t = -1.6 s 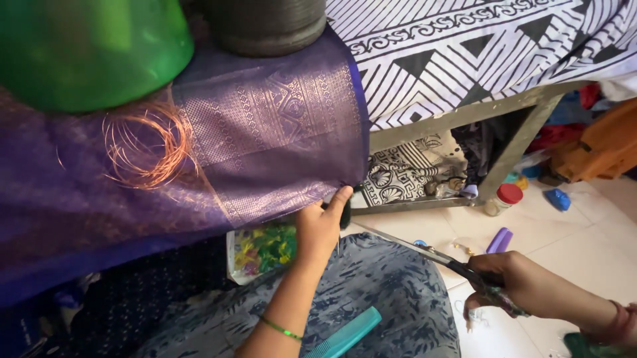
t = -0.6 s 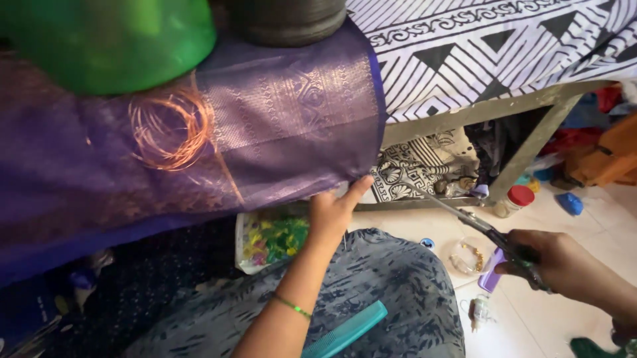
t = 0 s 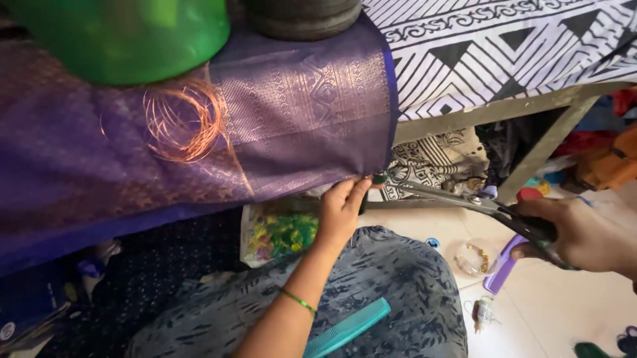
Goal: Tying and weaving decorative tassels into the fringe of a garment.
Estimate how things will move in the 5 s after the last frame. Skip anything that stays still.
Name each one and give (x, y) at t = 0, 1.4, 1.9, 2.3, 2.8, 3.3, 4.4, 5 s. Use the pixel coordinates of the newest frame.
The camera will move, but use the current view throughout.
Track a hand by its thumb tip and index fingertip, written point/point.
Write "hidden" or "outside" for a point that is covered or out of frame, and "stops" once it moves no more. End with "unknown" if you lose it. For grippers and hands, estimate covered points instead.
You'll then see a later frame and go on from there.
black-handled scissors: (493, 209) (426, 312) (404, 315) stops
purple saree with gold border: (224, 144) (221, 140) (221, 140) (221, 140) (221, 140) (221, 140) (230, 142) (240, 138)
dark green thread bundle: (362, 204) (328, 240) (305, 254) (289, 223) (284, 230) (337, 232) (421, 233) (408, 217)
left hand: (367, 181)/(371, 181) (325, 228)/(335, 229) (272, 227)/(287, 225) (235, 224)/(249, 222) (288, 261)/(275, 218) (298, 268)/(294, 264) (366, 186)/(365, 179) (388, 180)/(388, 172)
right hand: (510, 256)/(517, 214) (448, 327)/(433, 309) (324, 276)/(313, 253) (336, 207)/(331, 202) (305, 233)/(300, 219) (410, 174)/(407, 171) (404, 221)/(401, 215) (421, 223)/(421, 220)

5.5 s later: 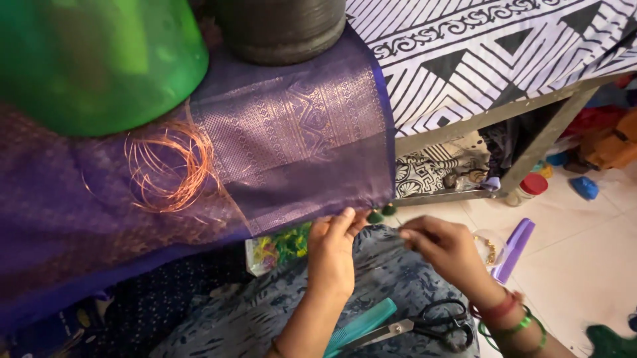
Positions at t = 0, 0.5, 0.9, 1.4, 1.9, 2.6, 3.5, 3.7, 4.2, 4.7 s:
purple saree with gold border: (219, 181) (201, 189) (200, 189) (200, 188) (202, 184) (207, 183) (200, 186) (197, 189) (200, 186) (208, 188)
dark green thread bundle: hidden hidden hidden hidden hidden hidden (357, 242) (353, 243) (429, 157) (456, 262)
left hand: (347, 211)/(353, 219) (359, 241)/(359, 228) (359, 244)/(358, 231) (348, 238)/(351, 215) (357, 218)/(358, 206) (358, 231)/(357, 220) (348, 217)/(365, 212) (345, 214)/(361, 206) (344, 215)/(354, 210) (353, 240)/(355, 228)
right hand: (407, 238)/(405, 232) (385, 235)/(377, 238) (389, 236)/(380, 237) (383, 240)/(380, 248) (380, 255)/(367, 255) (368, 226)/(369, 211) (388, 193)/(394, 192) (383, 191)/(389, 189) (561, 83)/(540, 98) (615, 266)/(588, 265)

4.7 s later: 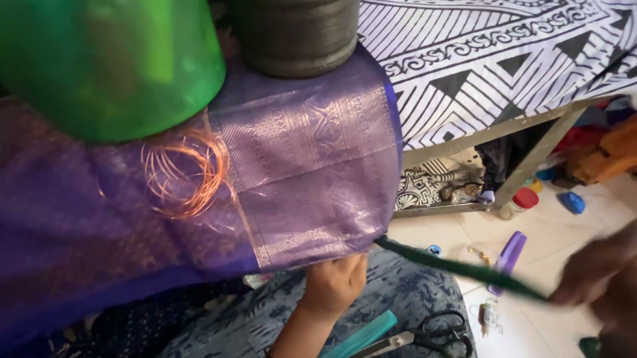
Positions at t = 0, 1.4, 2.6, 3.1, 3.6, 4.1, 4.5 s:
teal comb: (362, 335) (362, 335) (394, 311) (380, 300) (406, 260) (415, 270) (418, 253)
purple saree with gold border: (231, 194) (228, 193) (237, 182) (232, 180) stops
dark green thread bundle: (463, 270) (368, 247) (351, 259) stops
left hand: (366, 247)/(368, 235) (360, 232)/(360, 223) (362, 227)/(366, 229) (357, 225)/(360, 226) (355, 222)/(360, 229) stops
right hand: (618, 270)/(591, 270) (379, 250)/(368, 242) (424, 300)/(411, 288) (408, 274)/(386, 258) (419, 263)/(388, 254) (424, 257)/(391, 251) (423, 256)/(392, 247)

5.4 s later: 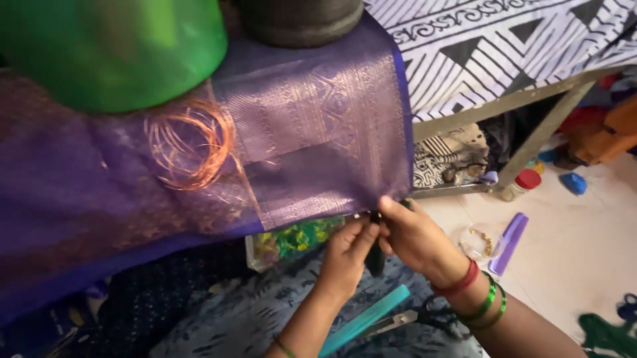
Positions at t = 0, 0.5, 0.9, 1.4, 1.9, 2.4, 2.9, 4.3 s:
purple saree with gold border: (236, 166) (249, 172) (249, 170) (248, 168) (245, 165) (243, 166) (244, 167) (236, 164)
dark green thread bundle: (375, 254) (381, 229) (374, 222) (394, 253) (395, 244) (379, 244) (376, 231) hidden
left hand: (375, 225)/(386, 234) (381, 214)/(384, 211) (380, 225)/(372, 216) (385, 213)/(388, 216) (376, 217)/(385, 220) (379, 219)/(393, 222) (371, 217)/(380, 224) (374, 220)/(368, 216)
right hand: (384, 204)/(377, 212) (380, 233)/(383, 216) (382, 208)/(373, 214) (394, 238)/(378, 246) (404, 238)/(385, 247) (374, 274)/(373, 282) (382, 205)/(377, 212) (375, 203)/(362, 208)

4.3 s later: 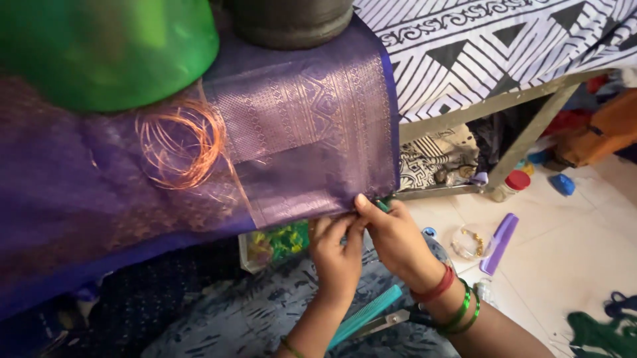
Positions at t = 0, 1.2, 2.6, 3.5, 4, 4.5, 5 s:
purple saree with gold border: (225, 164) (246, 161) (242, 166) (242, 161) (242, 157) (239, 155) (244, 162)
single copper thread strand: hidden hidden (378, 229) (372, 261) (374, 241) (373, 242) (379, 267)
left hand: (363, 217)/(357, 212) (369, 202)/(366, 218) (371, 216)/(378, 219) (363, 207)/(366, 214) (363, 202)/(366, 207) (361, 202)/(366, 205) (367, 206)/(373, 209)
right hand: (364, 200)/(352, 205) (338, 179)/(334, 146) (407, 257)/(395, 229) (451, 252)/(446, 243) (412, 300)/(401, 287) unknown

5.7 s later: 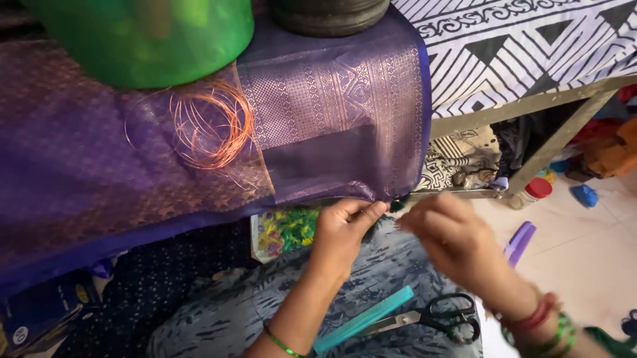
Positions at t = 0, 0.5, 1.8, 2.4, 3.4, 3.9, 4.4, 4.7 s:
dark green thread bundle: (372, 231) (374, 242) (387, 252) (350, 227) (349, 225) (358, 218) (365, 221) (383, 224)
single copper thread strand: (392, 218) (383, 209) (391, 216) hidden hidden hidden (390, 200) (387, 200)
left hand: (383, 207)/(385, 208) (383, 211)/(382, 215) (378, 216)/(379, 215) (366, 210)/(365, 209) (374, 215)/(371, 215) (381, 205)/(381, 203) (388, 207)/(381, 203) (374, 204)/(372, 204)
right hand: (419, 232)/(404, 224) (406, 214)/(393, 207) (405, 218)/(400, 209) (372, 201)/(364, 196) (392, 222)/(378, 216) (394, 199)/(389, 188) (399, 202)/(395, 204) (398, 201)/(396, 202)

